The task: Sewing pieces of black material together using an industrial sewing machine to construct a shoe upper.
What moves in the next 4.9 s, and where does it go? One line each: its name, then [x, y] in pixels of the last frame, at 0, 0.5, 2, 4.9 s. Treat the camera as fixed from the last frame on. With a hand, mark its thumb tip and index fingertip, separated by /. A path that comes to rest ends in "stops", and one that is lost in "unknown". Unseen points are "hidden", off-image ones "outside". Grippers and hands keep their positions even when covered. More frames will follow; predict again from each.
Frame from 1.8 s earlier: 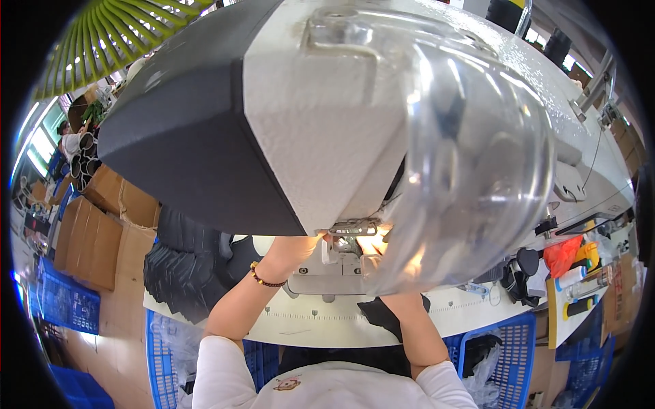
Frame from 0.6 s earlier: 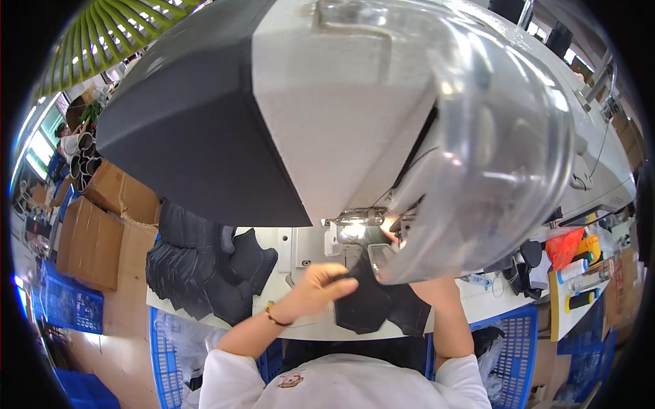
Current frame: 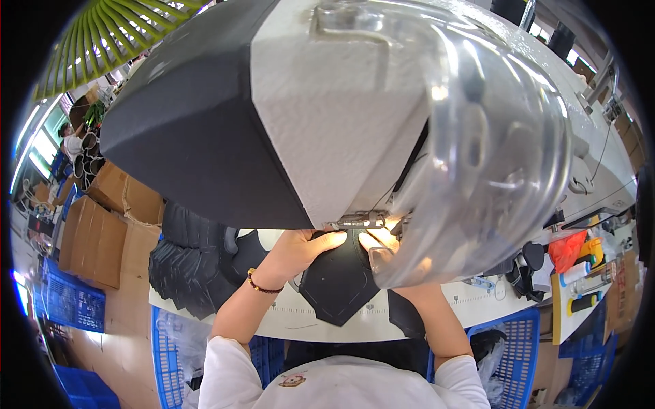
black shoe upper piece: [340, 278] [337, 282] [331, 275] [327, 255]
left hand: [341, 235]/[345, 234] [342, 236]/[343, 238] [343, 243]/[345, 228] [324, 230]/[322, 213]
right hand: [375, 256]/[367, 241] [371, 265]/[375, 246] [373, 271]/[372, 264] [362, 249]/[377, 228]

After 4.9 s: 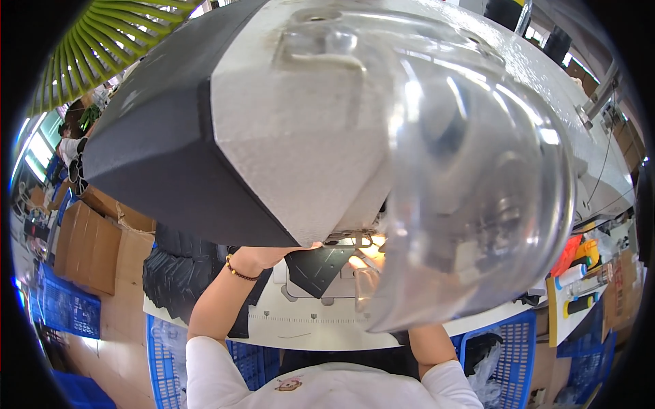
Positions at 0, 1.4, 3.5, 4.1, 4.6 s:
black shoe upper piece: [319, 266] [334, 249] [396, 320] [323, 297] [315, 289]
left hand: [317, 240]/[314, 223] [314, 233]/[317, 221] [307, 289]/[309, 263] [336, 257]/[327, 273] [328, 249]/[330, 244]
right hand: [354, 260]/[369, 239] [361, 265]/[361, 255] [421, 244]/[423, 236] [343, 305]/[332, 298] [338, 291]/[329, 284]

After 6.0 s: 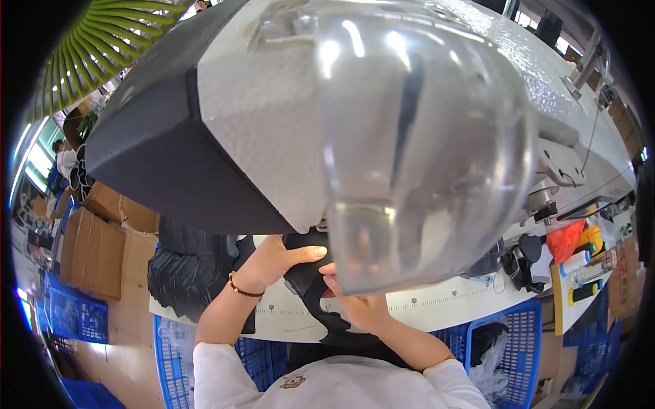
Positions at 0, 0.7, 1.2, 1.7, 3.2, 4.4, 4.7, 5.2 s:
black shoe upper piece: [310, 274] [313, 275] [300, 249] [380, 326] [318, 245] [342, 243] stops
left hand: [323, 252]/[320, 227] [312, 236]/[312, 220] [335, 261]/[337, 258] [327, 260]/[338, 260] [333, 244]/[340, 249] [332, 232]/[335, 232] stops
right hand: [332, 282]/[325, 270] [327, 267]/[323, 255] [367, 269]/[366, 261] [373, 268]/[368, 264] [368, 269]/[374, 257] [370, 265]/[369, 251] [372, 263]/[375, 245] [369, 265]/[371, 252]

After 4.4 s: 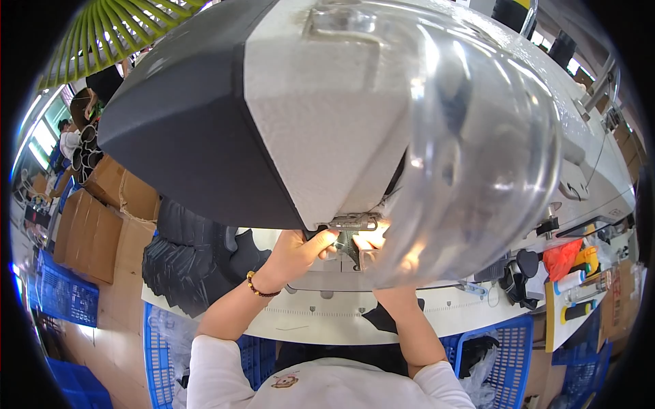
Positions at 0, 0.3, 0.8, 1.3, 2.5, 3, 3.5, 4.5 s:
black shoe upper piece: [343, 244] [345, 246] [347, 244] [349, 242] [339, 286] [334, 281] [330, 284] [327, 278]
left hand: [333, 232]/[337, 233] [330, 231]/[334, 235] [329, 230]/[334, 234] [328, 220]/[329, 224] [343, 249]/[340, 257] [340, 235]/[344, 231] [337, 235]/[340, 230] [340, 243]/[337, 219]
right hand: [369, 269]/[369, 255] [370, 267]/[375, 249] [367, 269]/[370, 256] [369, 234]/[374, 227] [376, 270]/[359, 256] [379, 271]/[367, 251] [374, 265]/[364, 257] [368, 266]/[364, 254]

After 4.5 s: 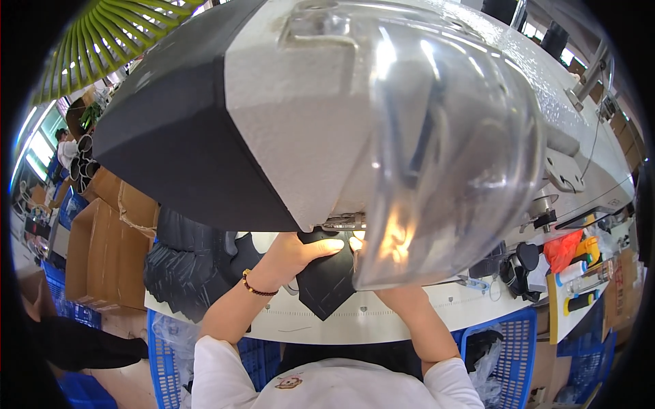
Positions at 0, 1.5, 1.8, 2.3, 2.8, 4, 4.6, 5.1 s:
black shoe upper piece: [326, 278] [313, 259] [312, 256] [312, 253] [314, 252] [314, 255] [326, 248] hidden
left hand: [339, 243]/[335, 220] [328, 231]/[324, 204] [321, 227]/[311, 190] [304, 211]/[295, 180] [314, 227]/[308, 194] [329, 241]/[313, 215] [325, 225]/[323, 222] [323, 211]/[325, 202]
right hand: [368, 265]/[363, 253] [366, 268]/[359, 252] [363, 272]/[356, 259] [364, 273]/[360, 259] [358, 266]/[360, 248] [360, 276]/[363, 278] [368, 271]/[363, 262] [363, 257]/[362, 243]

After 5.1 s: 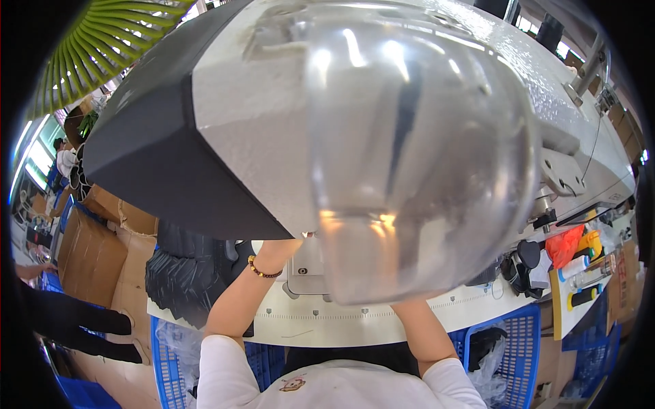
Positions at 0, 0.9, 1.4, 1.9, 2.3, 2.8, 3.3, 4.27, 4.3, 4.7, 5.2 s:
black shoe upper piece: hidden hidden [268, 291] [309, 330] [312, 333] [318, 330] [323, 323] [309, 294] [307, 294] [251, 265] [241, 267]
small thread snips: hidden hidden hidden [381, 329] [387, 332] [370, 339] [384, 328] [418, 359] [418, 358] [346, 345] [350, 320]
left hand: [321, 214]/[323, 205] [283, 186]/[278, 162] [268, 298]/[244, 261] [313, 346]/[300, 309] [318, 352]/[310, 315] [322, 348]/[313, 307] [325, 341]/[314, 300] [311, 328]/[305, 303] [311, 328]/[305, 303] [246, 265]/[246, 262] [238, 241]/[217, 233]
right hand: [360, 261]/[359, 247] [366, 267]/[374, 235] [473, 283]/[471, 271] [373, 339]/[378, 325] [376, 337]/[384, 324] [368, 328]/[363, 336] [362, 338]/[376, 338] [406, 372]/[420, 366] [406, 372]/[419, 366] [331, 353]/[344, 351] [341, 325]/[337, 311]

